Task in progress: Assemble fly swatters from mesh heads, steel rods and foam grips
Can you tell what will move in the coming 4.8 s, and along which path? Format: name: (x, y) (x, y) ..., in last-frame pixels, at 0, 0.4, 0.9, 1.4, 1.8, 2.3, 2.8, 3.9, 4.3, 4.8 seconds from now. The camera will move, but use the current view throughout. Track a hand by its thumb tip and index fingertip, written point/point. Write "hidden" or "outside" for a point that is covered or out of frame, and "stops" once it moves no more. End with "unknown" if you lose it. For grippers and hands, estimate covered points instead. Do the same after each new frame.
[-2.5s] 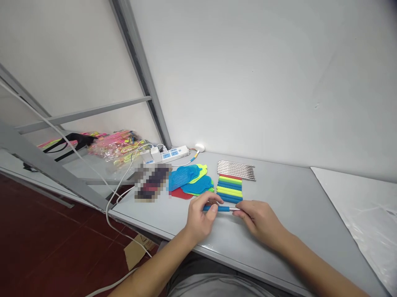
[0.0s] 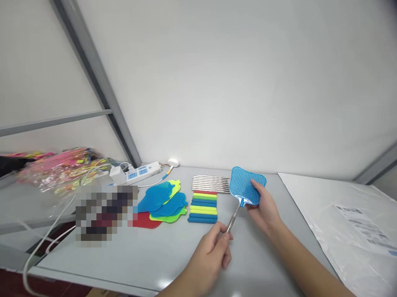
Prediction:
telescopic steel rod: (233, 219) (230, 219) (229, 218) (226, 217) (230, 222) (223, 218) (216, 217) (231, 222) (235, 208) (238, 203)
blue mesh swatter head: (247, 185) (245, 186) (248, 184) (250, 181) (248, 184) (247, 185) (244, 187) (263, 178) (290, 171) (326, 170)
left hand: (227, 230)/(230, 239) (226, 231)/(229, 241) (225, 231)/(229, 241) (222, 229)/(227, 238) (225, 233)/(229, 241) (219, 227)/(222, 238) (213, 230)/(214, 238) (221, 231)/(216, 254) (204, 233)/(198, 244) (188, 227)/(180, 237)
right hand: (251, 180)/(251, 184) (248, 181)/(246, 190) (250, 180)/(249, 189) (238, 191)/(244, 204) (239, 198)/(249, 211) (235, 199)/(245, 215) (229, 201)/(240, 220) (240, 193)/(247, 205) (264, 177)/(271, 188) (291, 171)/(300, 186)

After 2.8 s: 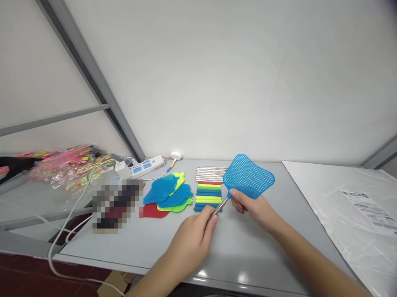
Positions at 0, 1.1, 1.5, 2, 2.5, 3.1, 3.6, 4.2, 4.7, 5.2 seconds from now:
blue foam grip: hidden (199, 269) hidden hidden hidden (145, 234) (141, 233) (125, 223) (156, 193) (122, 254)
telescopic steel rod: (220, 206) (235, 210) (238, 197) (241, 192) (238, 187) (247, 193) (263, 184) (270, 182) (287, 197) (268, 201)
blue mesh swatter head: (247, 177) (266, 167) (295, 159) (333, 156) (332, 156) (335, 162) (395, 141) outside outside (391, 176)
left hand: (218, 218)/(219, 225) (226, 220)/(222, 241) (209, 222)/(203, 232) (193, 217)/(186, 226) (185, 208)/(177, 217) (200, 214)/(195, 213) (192, 213)/(186, 218) (190, 207)/(179, 213) (191, 233)/(198, 242) (158, 227)/(163, 252)
right hand: (233, 190)/(244, 208) (244, 183)/(250, 194) (268, 165)/(275, 177) (296, 159)/(305, 173) (300, 158)/(304, 172) (241, 183)/(248, 205) (284, 163)/(292, 184) (302, 158)/(300, 177) (247, 183)/(256, 206) (235, 196)/(250, 215)

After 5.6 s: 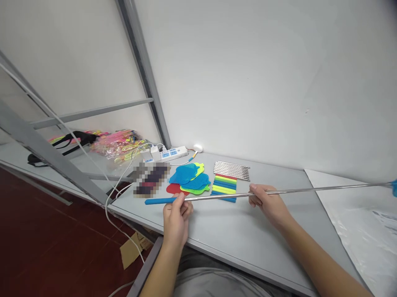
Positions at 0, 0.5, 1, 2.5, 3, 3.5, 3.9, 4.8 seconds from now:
blue foam grip: (161, 200) (185, 211) (170, 204) (182, 211) (162, 201) (161, 199) (167, 200) (220, 210)
telescopic steel rod: (285, 191) (293, 187) (278, 187) (263, 201) (239, 188) (231, 186) (235, 187) (245, 199)
blue mesh swatter head: (395, 188) outside (383, 163) (358, 192) (323, 177) (310, 173) (318, 174) (278, 184)
left hand: (184, 193)/(185, 208) (206, 200)/(208, 216) (191, 192)/(192, 210) (203, 200)/(206, 218) (177, 190)/(182, 204) (159, 190)/(168, 198) (150, 195)/(156, 194) (219, 209)/(219, 202)
right hand: (251, 184)/(264, 201) (250, 186)/(260, 204) (255, 181)/(265, 199) (236, 199)/(245, 217) (263, 176)/(267, 193) (299, 169)/(283, 173) (304, 172)/(287, 169) (263, 184)/(245, 179)

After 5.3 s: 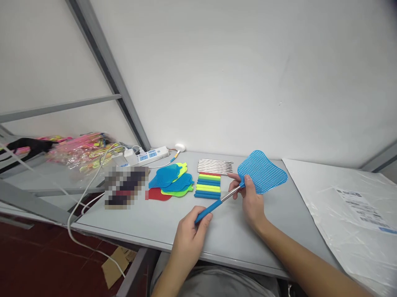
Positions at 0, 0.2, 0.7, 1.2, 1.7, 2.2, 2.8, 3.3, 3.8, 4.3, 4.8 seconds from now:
blue foam grip: (208, 210) (208, 211) (218, 204) (273, 213) (275, 216) stops
telescopic steel rod: (231, 193) (230, 193) (233, 186) (262, 176) (265, 187) hidden hidden hidden hidden (261, 189) (261, 189)
blue mesh swatter head: (261, 172) (261, 171) (261, 156) (260, 147) (261, 170) stops
blue foam grip: (207, 196) (207, 196) (207, 196) (207, 196) (207, 196) (207, 196) (212, 205) (214, 213) (213, 201) (218, 209) (210, 205)
telescopic steel rod: hidden hidden hidden hidden hidden hidden hidden (213, 160) (222, 183) (247, 195) (226, 189)
left hand: (209, 215)/(209, 219) (210, 216)/(210, 220) (218, 210)/(219, 220) (214, 204)/(221, 205) (222, 206)/(225, 207) (204, 201)/(206, 194) (211, 210)/(209, 206) (213, 212)/(212, 211) (207, 203)/(212, 202) (216, 211)/(220, 211) (207, 206)/(211, 204)
right hand: (247, 175)/(229, 175) (245, 175)/(229, 176) (233, 179)/(223, 177) (263, 183)/(267, 183) (265, 186)/(267, 181) (239, 173)/(237, 176) (210, 162)/(211, 163) (210, 159)/(213, 161) (225, 183)/(225, 186) (231, 204)/(227, 209) (228, 165)/(223, 158)

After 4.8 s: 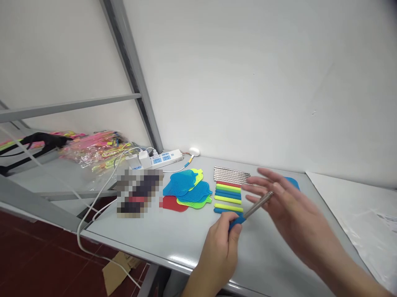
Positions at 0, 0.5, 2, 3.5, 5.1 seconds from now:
blue foam grip: (236, 222) (266, 226) hidden (233, 238) (247, 252)
telescopic steel rod: (257, 205) (280, 203) (231, 221) (247, 218) (264, 238)
blue mesh swatter head: (180, 182) (180, 182) (180, 182) (285, 183) (319, 225)
left hand: (236, 225)/(239, 222) (248, 233)/(251, 222) (228, 228)/(237, 230) (241, 230)/(242, 226) (253, 247)/(258, 241)
right hand: (278, 183)/(264, 171) (273, 184)/(266, 196) (236, 194)/(214, 199) (285, 201)/(280, 211) (303, 239)/(303, 255)

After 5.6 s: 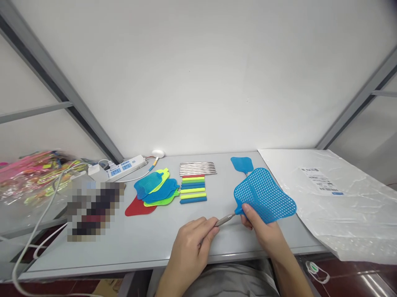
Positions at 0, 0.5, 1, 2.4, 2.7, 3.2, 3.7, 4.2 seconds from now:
blue foam grip: (190, 243) (180, 257) (167, 276) (148, 253) (108, 246) (134, 236) (95, 245) (89, 232)
telescopic steel rod: (224, 220) (226, 221) (225, 231) (275, 218) (274, 216) (299, 220) (283, 219) (259, 215)
blue mesh swatter head: (263, 196) (263, 200) (260, 212) outside outside outside outside outside
left hand: (214, 230)/(220, 225) (217, 230)/(221, 227) (223, 238)/(225, 244) (209, 238)/(210, 238) (169, 235)/(172, 230) (188, 226)/(186, 235) (152, 224)/(158, 231) (190, 225)/(211, 231)
right hand: (244, 206)/(245, 222) (234, 207)/(234, 211) (227, 222)/(228, 224) (243, 213)/(247, 237) (290, 195)/(292, 222) (247, 207)/(257, 233) (276, 198)/(285, 226) (259, 200)/(262, 224)

